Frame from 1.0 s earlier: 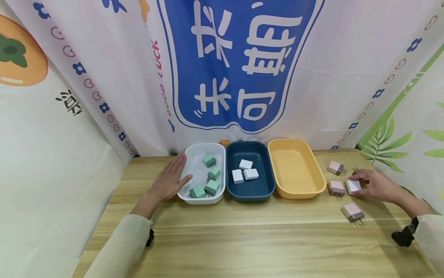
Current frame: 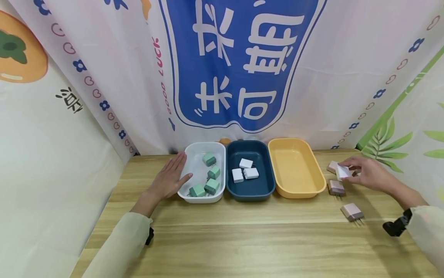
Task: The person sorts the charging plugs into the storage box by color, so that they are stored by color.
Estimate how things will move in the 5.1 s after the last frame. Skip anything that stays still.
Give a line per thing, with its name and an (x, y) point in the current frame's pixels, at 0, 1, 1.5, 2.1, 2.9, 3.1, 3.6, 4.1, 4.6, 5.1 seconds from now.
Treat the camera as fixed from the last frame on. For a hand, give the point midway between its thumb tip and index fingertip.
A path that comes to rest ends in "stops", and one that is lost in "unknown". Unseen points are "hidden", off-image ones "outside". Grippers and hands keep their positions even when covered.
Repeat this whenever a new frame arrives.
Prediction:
white charging plug: (343, 172) (321, 164) (310, 164) (296, 164) (274, 169) (270, 170) (264, 175) (262, 177) (262, 178) (261, 183)
right hand: (334, 173) (313, 165) (301, 165) (287, 166) (266, 170) (261, 171) (254, 175) stops

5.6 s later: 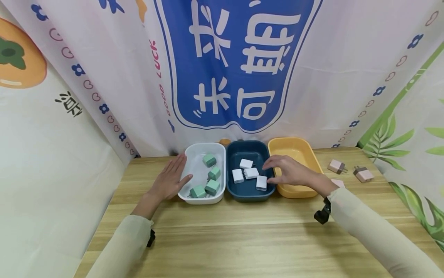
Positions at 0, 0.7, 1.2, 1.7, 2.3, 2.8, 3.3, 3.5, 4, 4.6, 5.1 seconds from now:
right hand: (259, 176) (275, 173) (288, 173) (303, 176) (322, 181) (331, 188) (338, 197) (340, 200) (343, 205) (344, 209) (343, 209)

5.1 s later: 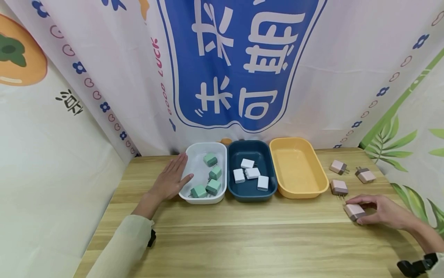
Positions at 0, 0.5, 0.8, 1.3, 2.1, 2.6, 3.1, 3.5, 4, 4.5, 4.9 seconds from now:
pink charging plug: (354, 212) (355, 208) (354, 204) (351, 194) (342, 179) (329, 171) (319, 167) (309, 164) (299, 161) (293, 159) (289, 159)
right hand: (345, 210) (345, 206) (345, 202) (342, 193) (332, 179) (320, 171) (308, 167) (299, 165) (289, 161) (282, 158) (279, 159)

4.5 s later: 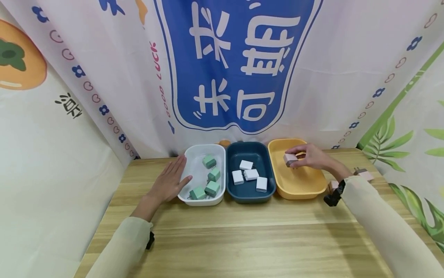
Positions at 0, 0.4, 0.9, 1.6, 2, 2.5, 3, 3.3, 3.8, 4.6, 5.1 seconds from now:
pink charging plug: (291, 160) (287, 160) (283, 162) (279, 166) stops
right hand: (281, 159) (277, 160) (273, 162) (273, 161) (276, 161) (281, 161) (291, 162) (297, 163) (307, 166) (323, 175) (327, 182)

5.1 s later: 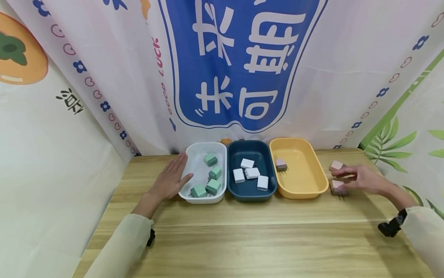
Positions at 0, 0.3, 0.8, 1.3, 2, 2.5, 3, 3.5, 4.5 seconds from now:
pink charging plug: (339, 188) (338, 187) (339, 188) (338, 187) (340, 186) (340, 180) (338, 172) (333, 166) (316, 161)
right hand: (329, 181) (330, 184) (331, 186) (330, 187) (331, 185) (332, 179) (330, 171) (324, 166) (307, 160)

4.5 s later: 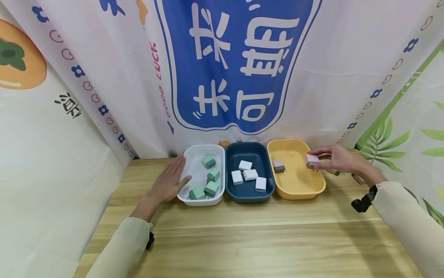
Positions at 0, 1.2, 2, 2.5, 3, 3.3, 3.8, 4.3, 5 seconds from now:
pink charging plug: (313, 161) (297, 159) (291, 162) (288, 164) stops
right hand: (304, 161) (290, 159) (282, 162) (278, 164) (281, 160) (283, 158) (292, 155) (304, 155) (319, 158)

